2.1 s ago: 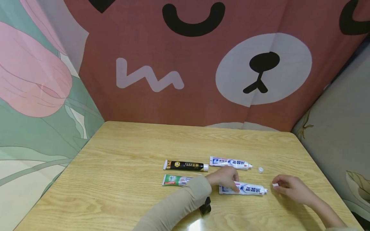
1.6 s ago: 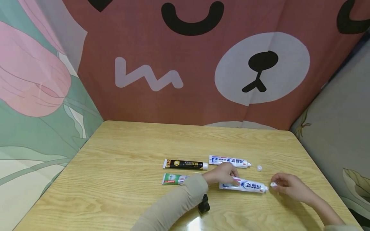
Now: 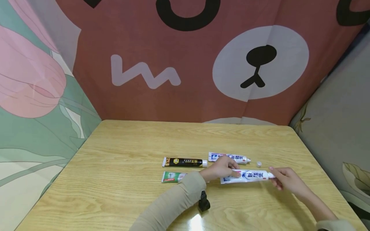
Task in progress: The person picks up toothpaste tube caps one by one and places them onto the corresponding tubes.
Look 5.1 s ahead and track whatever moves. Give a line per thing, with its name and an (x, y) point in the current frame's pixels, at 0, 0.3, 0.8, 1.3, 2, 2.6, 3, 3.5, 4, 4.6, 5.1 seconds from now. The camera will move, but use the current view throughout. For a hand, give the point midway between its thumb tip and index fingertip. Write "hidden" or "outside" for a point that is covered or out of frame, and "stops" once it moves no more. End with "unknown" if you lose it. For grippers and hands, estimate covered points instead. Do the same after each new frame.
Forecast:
white and blue toothpaste tube: (245, 176) (245, 176) (243, 176) (243, 176) (244, 176) (243, 177) (243, 177) (243, 178) (242, 182) stops
small white toothpaste cap: (271, 175) (270, 174) (269, 174) (268, 174) (271, 175) (271, 175) (269, 175) (269, 179) (267, 182) stops
left hand: (243, 175) (242, 174) (241, 173) (240, 174) (241, 174) (240, 174) (240, 175) (240, 178) (240, 180) (237, 178) (236, 163)
right hand: (272, 175) (273, 173) (274, 175) (273, 175) (275, 176) (273, 176) (272, 177) (273, 180) (270, 184) (266, 185) (268, 171)

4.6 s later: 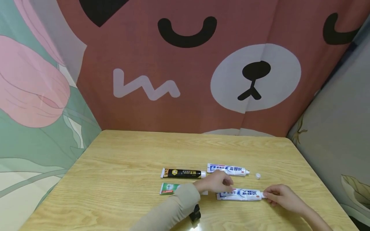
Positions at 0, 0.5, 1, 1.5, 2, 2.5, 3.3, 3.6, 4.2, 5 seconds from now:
white and blue toothpaste tube: (228, 169) (228, 169) (228, 169) (229, 169) (229, 169) (229, 168) (232, 164) (233, 164) (234, 164) (237, 166)
small white toothpaste cap: (258, 176) (258, 176) (258, 176) (258, 174) (258, 174) (259, 173) (261, 166) (261, 165) (258, 162) (261, 166)
left hand: (235, 189) (234, 173) (233, 166) (234, 165) (231, 170) (231, 169) (237, 163) (237, 162) (238, 162) (242, 163)
right hand: (265, 196) (266, 181) (264, 174) (259, 174) (258, 176) (259, 175) (263, 165) (263, 164) (260, 162) (264, 166)

